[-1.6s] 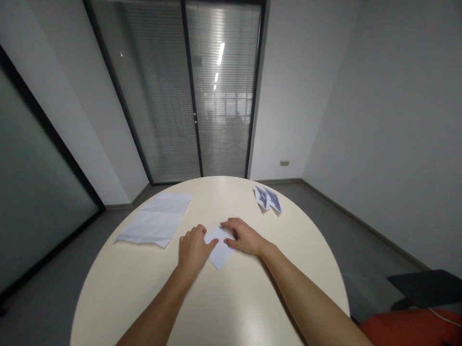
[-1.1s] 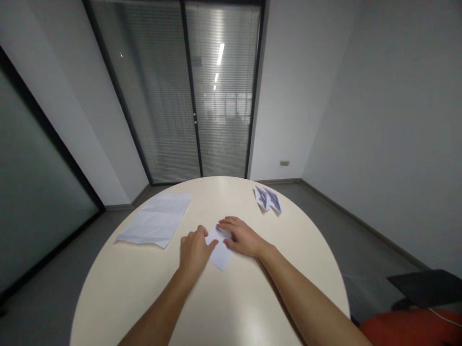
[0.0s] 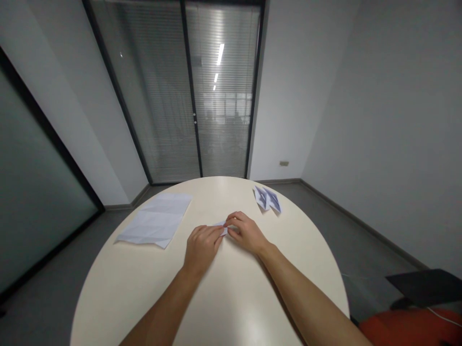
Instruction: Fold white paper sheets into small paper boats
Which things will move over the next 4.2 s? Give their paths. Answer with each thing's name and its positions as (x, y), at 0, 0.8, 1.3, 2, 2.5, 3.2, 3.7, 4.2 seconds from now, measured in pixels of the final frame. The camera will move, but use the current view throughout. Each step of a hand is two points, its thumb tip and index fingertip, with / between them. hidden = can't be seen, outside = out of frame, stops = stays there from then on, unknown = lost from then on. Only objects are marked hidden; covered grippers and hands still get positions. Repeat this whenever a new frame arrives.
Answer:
left hand: (220, 234)/(225, 231) (212, 240)/(219, 234) (216, 244)/(224, 238) (216, 237)/(217, 238) (213, 236)/(216, 227) (216, 240)/(222, 233) stops
right hand: (229, 228)/(225, 228) (234, 237)/(225, 232) (239, 230)/(229, 230) (230, 234)/(231, 239) (232, 233)/(224, 228) (229, 237)/(222, 234) (230, 240)/(225, 239) (237, 236)/(232, 238)

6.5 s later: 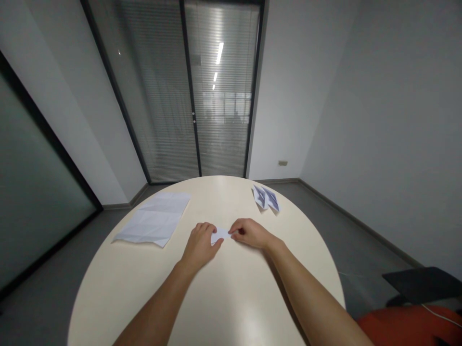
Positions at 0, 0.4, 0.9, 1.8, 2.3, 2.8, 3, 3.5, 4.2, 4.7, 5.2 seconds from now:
left hand: (220, 238)/(217, 235) (219, 237)/(218, 233) (219, 235)/(216, 230) (220, 236)/(220, 222) (212, 230)/(214, 225) (209, 231)/(213, 226) (208, 232)/(212, 227) (214, 236)/(216, 231) (216, 238)/(218, 233) (214, 231)/(213, 220) (216, 228)/(218, 225)
right hand: (235, 235)/(229, 235) (232, 235)/(228, 233) (232, 233)/(227, 231) (236, 218)/(230, 217) (230, 224)/(222, 222) (227, 227)/(220, 226) (227, 229)/(219, 229) (225, 239)/(218, 229) (223, 241)/(218, 227) (223, 237)/(218, 222) (225, 227)/(224, 224)

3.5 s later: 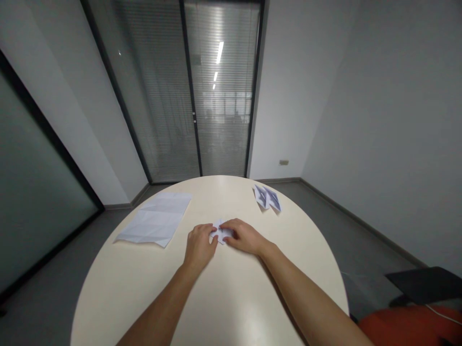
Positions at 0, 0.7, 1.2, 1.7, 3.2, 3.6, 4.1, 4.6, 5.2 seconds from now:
folded white paper boat: (219, 233) (221, 231) (220, 231) (221, 230) (222, 221) (222, 218) (221, 229) stops
left hand: (215, 236)/(217, 231) (217, 238)/(219, 234) (214, 231)/(214, 220) (217, 228)/(218, 226) (203, 219)/(202, 218) (200, 218)/(197, 218) (205, 226)/(204, 212) (225, 243)/(222, 227) (223, 243)/(221, 228)
right hand: (225, 239)/(218, 229) (224, 242)/(219, 227) (224, 237)/(219, 223) (226, 227)/(224, 225) (241, 210)/(239, 211) (246, 208)/(244, 209) (244, 222)/(242, 221) (240, 218)/(236, 210) (228, 232)/(224, 222)

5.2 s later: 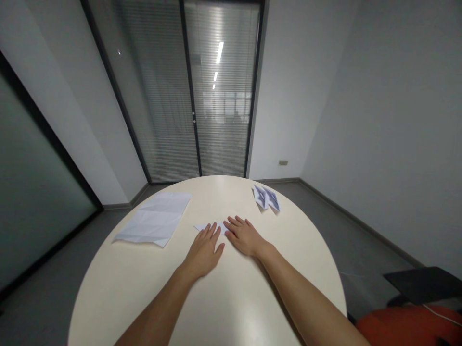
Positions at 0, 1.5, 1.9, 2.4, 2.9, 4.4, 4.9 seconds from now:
folded white paper boat: (220, 229) (222, 230) (225, 221) (245, 198) (250, 198) stops
creased white paper sheet: (154, 219) (154, 219) (154, 219) (154, 219) (154, 219) (216, 229) (228, 250)
left hand: (222, 244)/(220, 229) (213, 235)/(214, 225) (208, 228)/(213, 219) (215, 238)/(219, 230) (217, 240)/(221, 231) (234, 247)/(236, 255) (218, 241)/(221, 243)
right hand: (227, 232)/(223, 222) (238, 230)/(231, 223) (245, 218)/(239, 218) (257, 210)/(249, 205) (257, 215)/(249, 209) (225, 231)/(220, 222) (231, 242)/(220, 237)

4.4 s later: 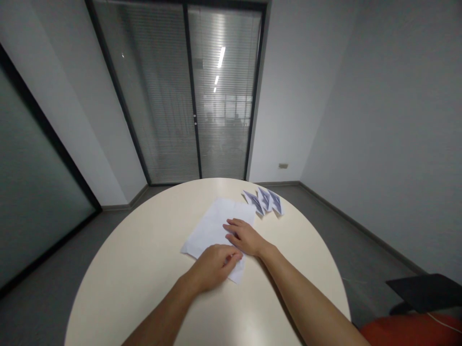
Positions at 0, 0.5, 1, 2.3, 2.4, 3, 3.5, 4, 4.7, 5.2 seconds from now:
creased white paper sheet: (219, 235) (231, 256) (232, 289) (225, 254) (218, 250) (217, 235) (218, 235) (220, 238) (222, 238) (223, 241)
left hand: (238, 253)/(240, 261) (221, 246)/(223, 249) (226, 258)/(225, 240) (216, 242)/(216, 230) (211, 237)/(211, 227) (212, 240)/(212, 228) (213, 243)/(210, 229) (215, 244)/(211, 230) (218, 247)/(216, 228) (216, 244)/(218, 229)
right hand: (228, 236)/(223, 227) (234, 248)/(223, 243) (224, 240)/(218, 232) (222, 248)/(220, 230) (218, 258)/(217, 234) (218, 252)/(218, 231) (225, 241)/(228, 225) (233, 235)/(235, 223) (232, 236)/(228, 225) (232, 236)/(227, 229)

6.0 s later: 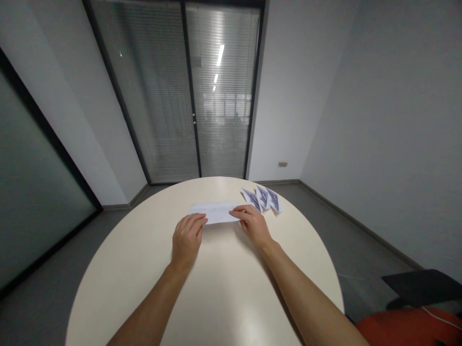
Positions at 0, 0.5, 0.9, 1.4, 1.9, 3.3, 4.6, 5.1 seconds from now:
creased white paper sheet: (217, 213) (217, 223) (218, 235) (219, 243) (218, 242) (220, 240) (219, 246) (216, 234)
left hand: (200, 224)/(208, 221) (207, 234)/(210, 232) (214, 241)/(216, 231) (218, 243)/(216, 227) (215, 241)/(213, 226) (219, 246)/(213, 227) (205, 234)/(213, 221) (223, 247)/(220, 227)
right hand: (241, 218)/(228, 213) (238, 229)/(226, 226) (226, 224)/(223, 226) (221, 234)/(220, 221) (220, 235)/(220, 222) (229, 227)/(230, 216) (230, 228)/(224, 222) (234, 221)/(229, 216)

